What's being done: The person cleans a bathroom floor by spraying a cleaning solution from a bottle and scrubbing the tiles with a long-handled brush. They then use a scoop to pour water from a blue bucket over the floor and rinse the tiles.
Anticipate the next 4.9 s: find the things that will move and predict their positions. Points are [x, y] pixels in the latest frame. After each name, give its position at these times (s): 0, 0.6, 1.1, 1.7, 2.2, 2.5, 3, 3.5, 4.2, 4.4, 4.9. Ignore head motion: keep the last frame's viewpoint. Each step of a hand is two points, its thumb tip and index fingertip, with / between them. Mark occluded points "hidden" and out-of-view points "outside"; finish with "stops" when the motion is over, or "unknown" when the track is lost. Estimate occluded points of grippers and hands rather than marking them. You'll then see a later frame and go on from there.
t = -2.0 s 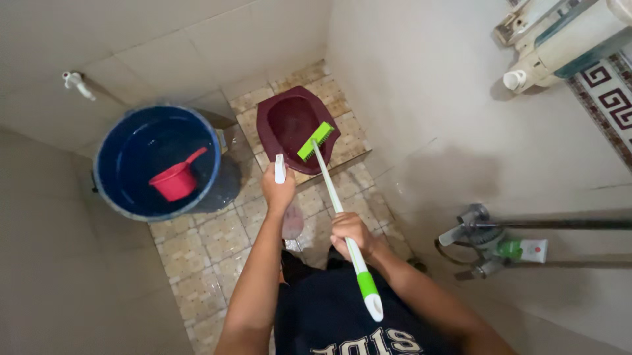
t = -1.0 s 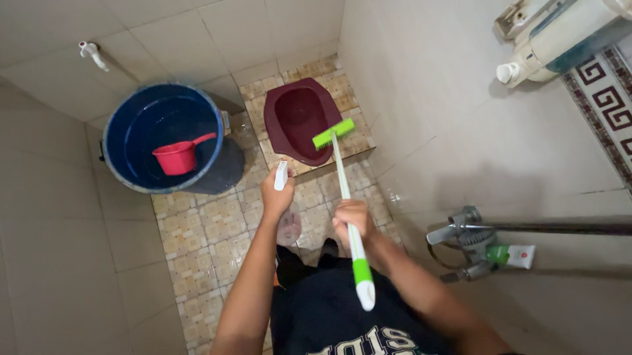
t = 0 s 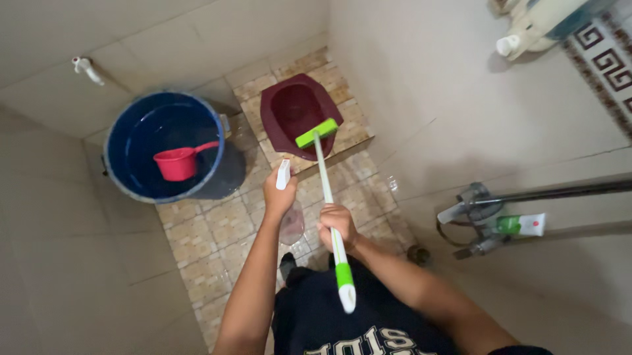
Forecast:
clear spray bottle with white trigger: [287, 201] [262, 213] [244, 223] [231, 229] [235, 214] [243, 194] [253, 191] [256, 181] [230, 141] [216, 133] [208, 142]
green and white long-handled brush: [329, 200] [314, 228] [277, 241] [267, 219] [260, 187] [274, 191] [280, 155] [279, 142] [246, 150] [231, 149] [222, 126]
left hand: [293, 178]/[291, 171] [267, 188]/[266, 182] [250, 198]/[250, 191] [236, 205]/[235, 198] [236, 189]/[234, 181] [242, 168]/[240, 163] [248, 163]/[245, 160] [251, 156]/[248, 150] [233, 111]/[231, 115] [224, 109]/[220, 107] [213, 118]/[212, 113]
right hand: [320, 226]/[332, 230] [320, 242]/[331, 254] [271, 260]/[286, 268] [264, 241]/[277, 246] [259, 215]/[271, 217] [269, 210]/[283, 215] [279, 176]/[292, 176] [281, 168]/[287, 168] [241, 175]/[257, 179] [224, 172]/[239, 176] [218, 148]/[228, 154]

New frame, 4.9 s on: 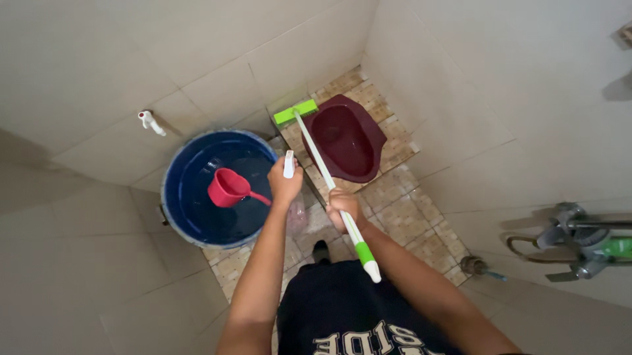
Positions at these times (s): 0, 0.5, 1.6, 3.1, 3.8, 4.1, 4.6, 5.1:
clear spray bottle with white trigger: [293, 191] [289, 196] [306, 242] [301, 278] [308, 286] [312, 286] [350, 273] [353, 259]
green and white long-handled brush: [330, 182] [324, 189] [355, 256] [341, 332] outside [353, 323] [386, 323] [372, 335]
left hand: [297, 167]/[294, 161] [292, 172]/[289, 165] [309, 216]/[307, 211] [315, 255]/[316, 247] [328, 269]/[329, 261] [333, 270]/[335, 265] [370, 261]/[376, 254] [376, 249]/[375, 246]
right hand: [328, 206]/[340, 212] [320, 204]/[330, 211] [349, 276]/[364, 282] [329, 353]/outside outside [338, 324]/[343, 337] [357, 335]/[368, 349] outside

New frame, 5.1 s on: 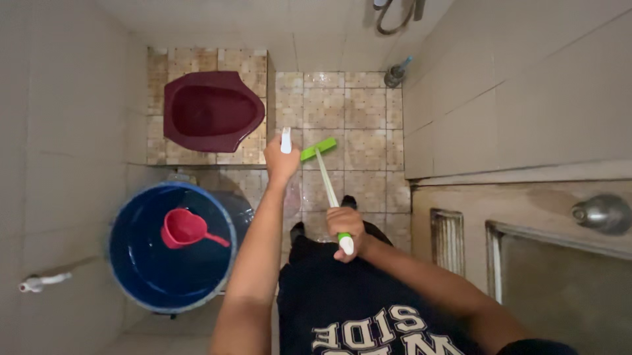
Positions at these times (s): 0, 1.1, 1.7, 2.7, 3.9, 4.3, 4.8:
clear spray bottle with white trigger: [288, 170] [250, 201] [247, 206] [246, 203] [267, 196] [293, 178] [316, 161]
green and white long-handled brush: [331, 194] [278, 195] [276, 169] [288, 163] [301, 200] [325, 143] [364, 160]
left hand: [291, 144]/[290, 143] [256, 178]/[254, 173] [253, 184]/[251, 178] [253, 181]/[252, 173] [275, 174]/[274, 167] [300, 152]/[299, 148] [323, 136]/[322, 129]
right hand: [336, 255]/[340, 236] [277, 235]/[288, 245] [269, 204]/[281, 212] [279, 201]/[293, 208] [291, 241]/[304, 252] [323, 198]/[329, 199] [347, 191]/[365, 202]

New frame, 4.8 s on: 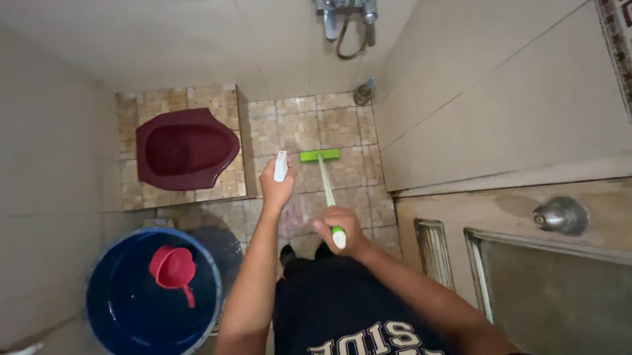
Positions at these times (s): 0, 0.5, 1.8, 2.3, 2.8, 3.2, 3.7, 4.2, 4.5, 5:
clear spray bottle with white trigger: [286, 193] [302, 189] [242, 190] [252, 186] [271, 192] [292, 199] [298, 211] [315, 195] [305, 194] [277, 198]
green and white long-handled brush: [328, 190] [327, 156] [270, 189] [283, 183] [306, 192] [329, 181] [342, 196] [362, 220] [352, 207] [326, 163]
left hand: [290, 168]/[288, 161] [308, 165]/[306, 159] [254, 171]/[253, 167] [262, 167]/[262, 162] [279, 169]/[278, 165] [300, 173]/[297, 170] [307, 184]/[304, 179] [330, 171]/[328, 167] [317, 172]/[317, 165] [290, 177]/[289, 170]
right hand: [315, 222]/[334, 231] [321, 204]/[330, 207] [259, 231]/[269, 238] [276, 234]/[285, 240] [292, 232]/[304, 240] [323, 226]/[331, 230] [326, 239]/[340, 244] [342, 268]/[364, 272] [341, 251]/[356, 259] [309, 202]/[318, 209]

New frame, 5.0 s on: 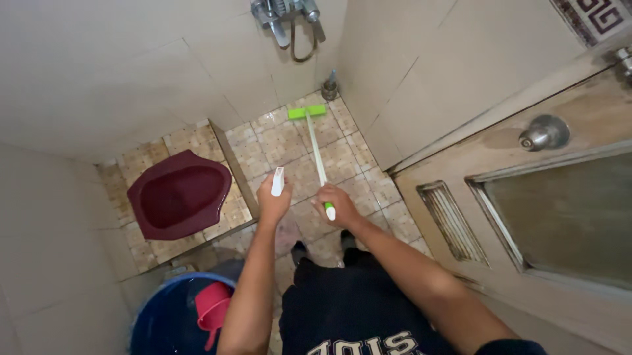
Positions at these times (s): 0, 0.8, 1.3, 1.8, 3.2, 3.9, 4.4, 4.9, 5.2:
clear spray bottle with white trigger: [282, 208] [274, 207] [275, 198] [277, 205] [329, 194] [336, 198] [339, 197] [332, 196] [323, 189]
green and white long-handled brush: [318, 160] [312, 159] [307, 221] [310, 170] [374, 201] [368, 162] [382, 191] [368, 168] [368, 185]
left hand: [288, 184]/[285, 178] [283, 183]/[282, 175] [285, 178]/[284, 172] [289, 184]/[289, 176] [334, 170]/[332, 164] [345, 173]/[342, 170] [348, 173]/[345, 167] [340, 172]/[338, 164] [331, 166]/[330, 161]
right hand: [313, 201]/[324, 205] [303, 203]/[310, 206] [297, 256]/[312, 268] [299, 218]/[307, 221] [362, 236]/[381, 242] [361, 206]/[374, 209] [378, 229]/[391, 234] [362, 204]/[374, 209] [361, 212]/[376, 220]

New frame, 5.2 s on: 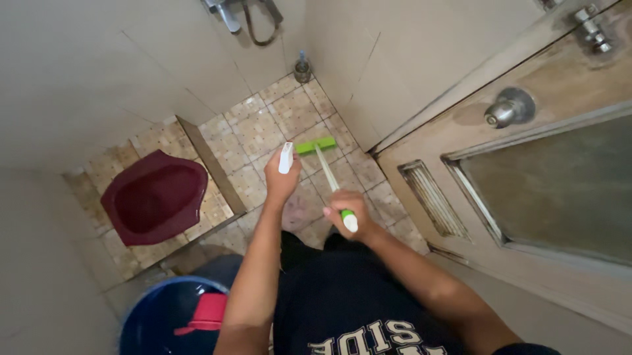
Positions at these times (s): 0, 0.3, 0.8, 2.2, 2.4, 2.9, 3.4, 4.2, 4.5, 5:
clear spray bottle with white trigger: [290, 185] [276, 180] [257, 177] [274, 192] [273, 204] [259, 225] [268, 203] [262, 175] [259, 182] [263, 186]
green and white long-handled brush: [331, 180] [310, 163] [287, 168] [307, 229] [313, 231] [302, 205] [295, 202] [269, 212] [267, 222] [291, 210]
left hand: [296, 160]/[295, 154] [286, 156]/[283, 151] [269, 156]/[269, 150] [291, 173]/[290, 171] [291, 188]/[289, 185] [278, 202]/[278, 197] [290, 185]/[292, 180] [287, 162]/[290, 159] [284, 174]/[288, 170] [288, 181]/[293, 177]
right hand: [326, 209]/[342, 217] [304, 205]/[318, 209] [276, 202]/[287, 211] [296, 271]/[313, 281] [300, 269]/[313, 279] [283, 244]/[295, 252] [274, 248]/[282, 257] [243, 231]/[245, 249] [243, 240]/[242, 256] [254, 242]/[253, 252]

